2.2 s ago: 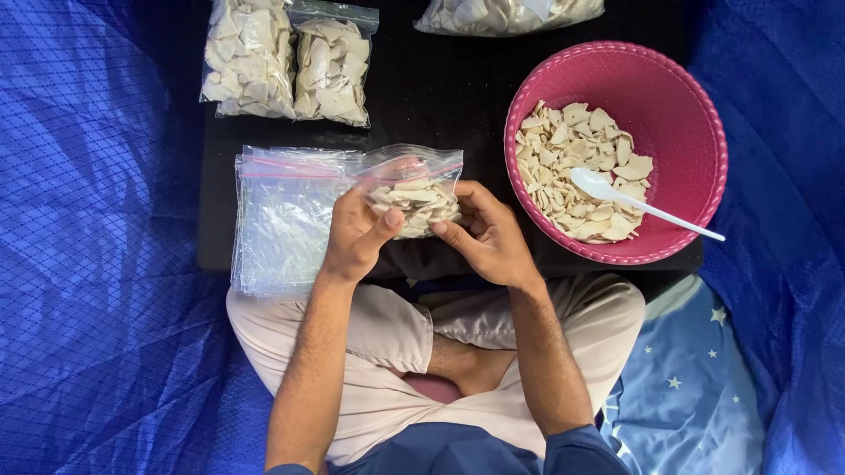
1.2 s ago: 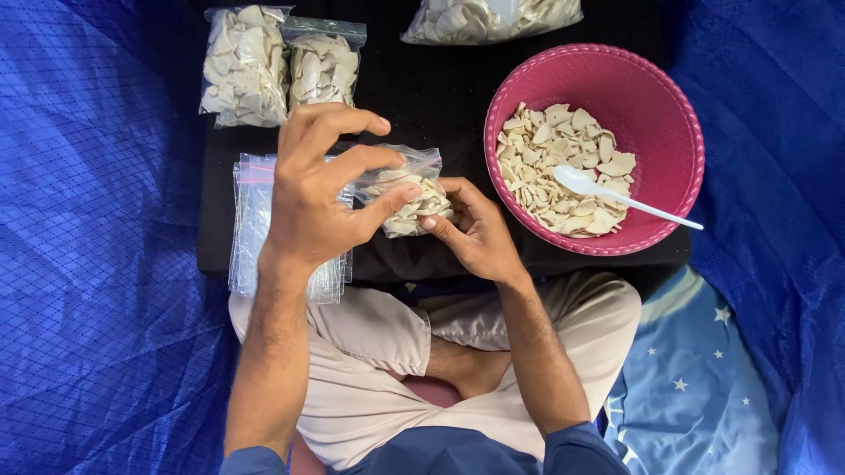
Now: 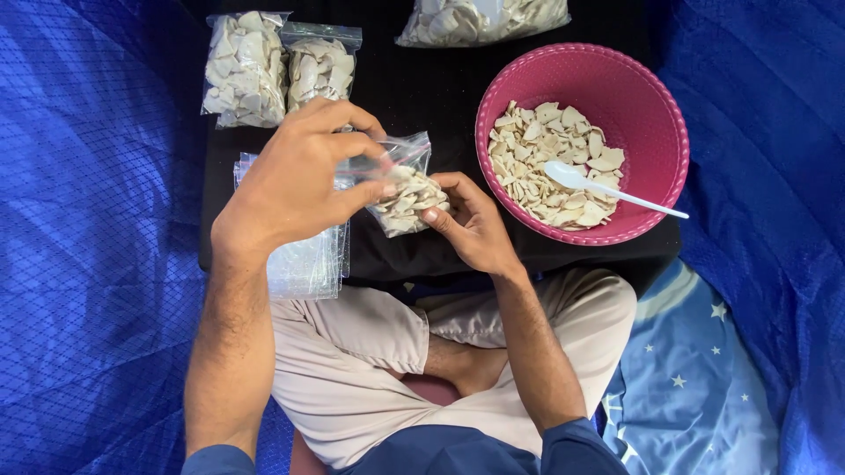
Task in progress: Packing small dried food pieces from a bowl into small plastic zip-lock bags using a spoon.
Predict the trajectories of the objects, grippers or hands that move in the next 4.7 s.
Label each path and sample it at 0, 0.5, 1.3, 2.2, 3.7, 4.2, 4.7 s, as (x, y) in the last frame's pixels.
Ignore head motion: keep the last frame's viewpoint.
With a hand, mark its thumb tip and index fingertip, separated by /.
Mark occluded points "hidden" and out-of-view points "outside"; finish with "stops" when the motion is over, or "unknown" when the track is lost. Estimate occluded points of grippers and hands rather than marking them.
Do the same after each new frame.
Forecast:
left hand: (383, 189)/(380, 170) (386, 187)/(379, 171) (419, 178)/(403, 140) (418, 213)/(407, 158) (417, 167)/(415, 167) (418, 170)/(396, 178) (421, 186)/(407, 178)

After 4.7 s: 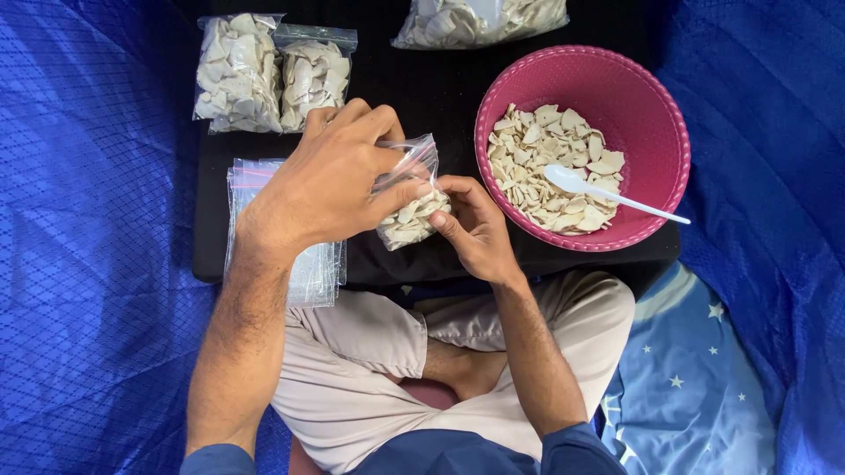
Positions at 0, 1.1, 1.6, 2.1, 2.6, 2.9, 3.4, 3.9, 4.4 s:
small zip-lock bag of dried food pieces: (407, 198) (404, 195) (409, 187) (411, 195) (423, 173) (427, 172) (412, 178) (418, 180) (435, 219)
white plastic spoon: (598, 191) (598, 191) (598, 191) (598, 191) (598, 191) (598, 191) (598, 191) (598, 191) (614, 210)
left hand: (419, 187)/(406, 179) (424, 187)/(386, 174) (403, 163)/(407, 160) (418, 181)/(404, 173) (426, 209)/(418, 173) (433, 226)/(413, 175) (416, 210)/(410, 176) (419, 217)/(413, 180) (423, 251)/(433, 216)
right hand: (433, 220)/(433, 190) (433, 220)/(435, 191) (435, 221)/(438, 183) (419, 236)/(420, 195) (427, 222)/(437, 170) (420, 226)/(434, 176) (416, 225)/(428, 183) (416, 232)/(431, 199) (609, 210)/(621, 185)

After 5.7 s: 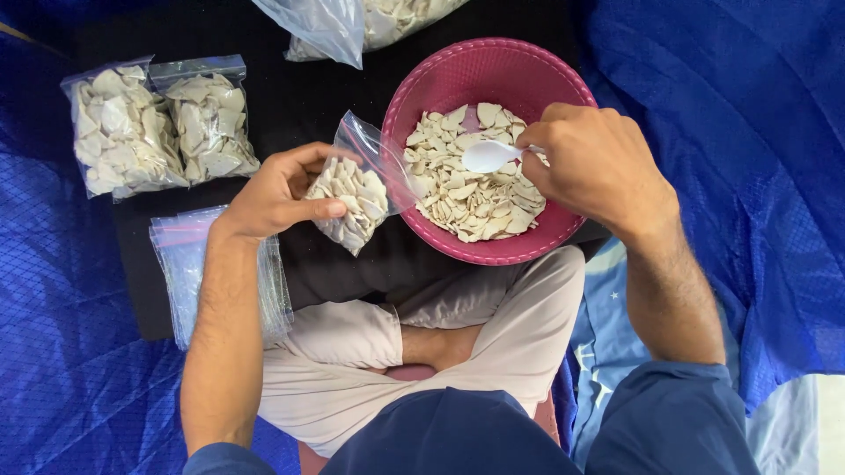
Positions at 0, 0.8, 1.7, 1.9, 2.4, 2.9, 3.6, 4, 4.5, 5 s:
small zip-lock bag of dried food pieces: (362, 186) (368, 210) stops
white plastic spoon: (516, 153) (507, 162) (483, 176) (449, 170) (526, 170) (503, 185) (510, 169) (461, 192) (522, 170) (510, 196)
left hand: (343, 209)/(353, 163) (354, 228)/(370, 182) (349, 230)/(368, 181) (349, 231)/(370, 180) (344, 228)/(359, 185) (343, 238)/(364, 191) (348, 234)/(368, 191) (350, 233)/(371, 191) (343, 232)/(362, 187) (341, 231)/(361, 188)
right hand: (531, 153)/(530, 147) (521, 163)/(514, 155) (490, 181)/(481, 165) (454, 174)/(451, 158) (533, 176)/(535, 159) (515, 189)/(509, 174) (528, 169)/(516, 152) (467, 197)/(462, 178) (540, 172)/(534, 158) (525, 199)/(521, 189)

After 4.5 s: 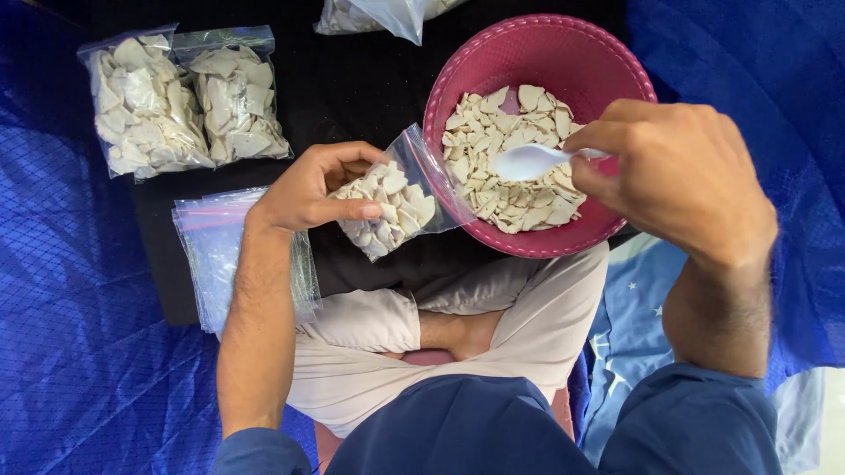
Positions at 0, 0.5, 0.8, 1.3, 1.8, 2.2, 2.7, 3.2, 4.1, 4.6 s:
white plastic spoon: (558, 156) (545, 183) (538, 197) (490, 173) (476, 202) (553, 144) (532, 159) (524, 162) (485, 183) (553, 157)
right hand: (589, 163)/(582, 147) (568, 190)/(563, 179) (557, 200)/(553, 185) (510, 184)/(506, 164) (502, 206)/(498, 189) (574, 147)/(573, 134) (545, 160)/(553, 152) (543, 172)/(541, 156) (506, 196)/(503, 175) (570, 164)/(576, 155)

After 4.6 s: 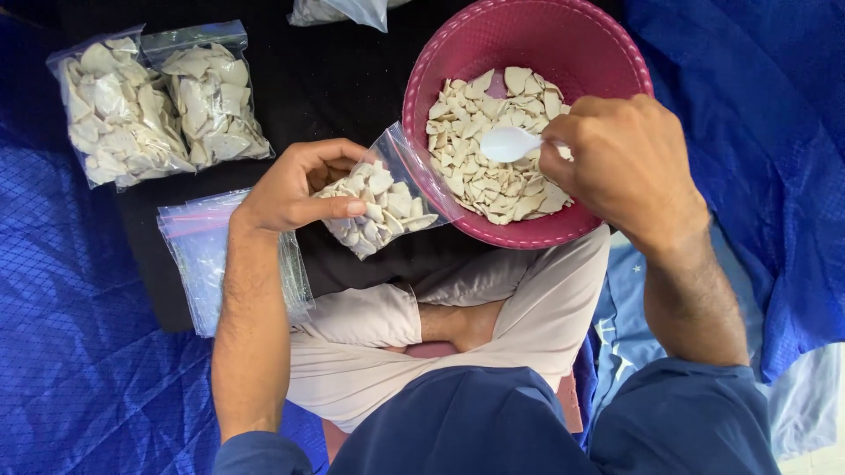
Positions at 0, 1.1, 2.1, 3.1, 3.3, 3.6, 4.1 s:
white plastic spoon: (536, 140) (541, 139) (477, 173) (534, 144) (508, 168) (479, 175) (538, 143)
right hand: (554, 145)/(560, 136) (554, 148)/(558, 129) (499, 183)/(498, 162) (556, 152)/(555, 131) (532, 171)/(529, 158) (495, 177)/(499, 163) (563, 145)/(567, 130)

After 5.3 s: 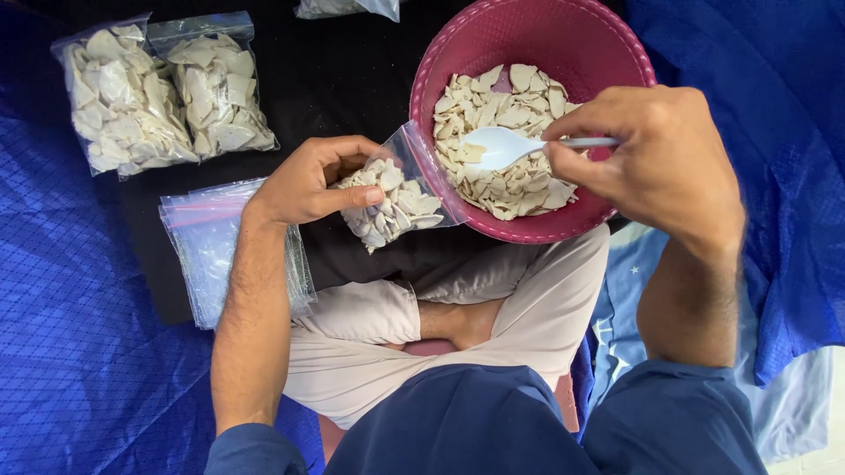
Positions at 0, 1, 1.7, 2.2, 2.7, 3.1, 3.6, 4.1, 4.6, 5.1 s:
white plastic spoon: (536, 145) (541, 150) (527, 159) (501, 158) (466, 174) (538, 144) (526, 154) (535, 160) (497, 153) (465, 188)
right hand: (560, 148)/(556, 130) (561, 153)/(565, 141) (546, 166)/(544, 148) (519, 160)/(519, 151) (486, 178)/(490, 167) (556, 147)/(561, 134) (545, 162)/(541, 148) (557, 166)/(556, 147) (514, 156)/(517, 147) (484, 196)/(487, 178)

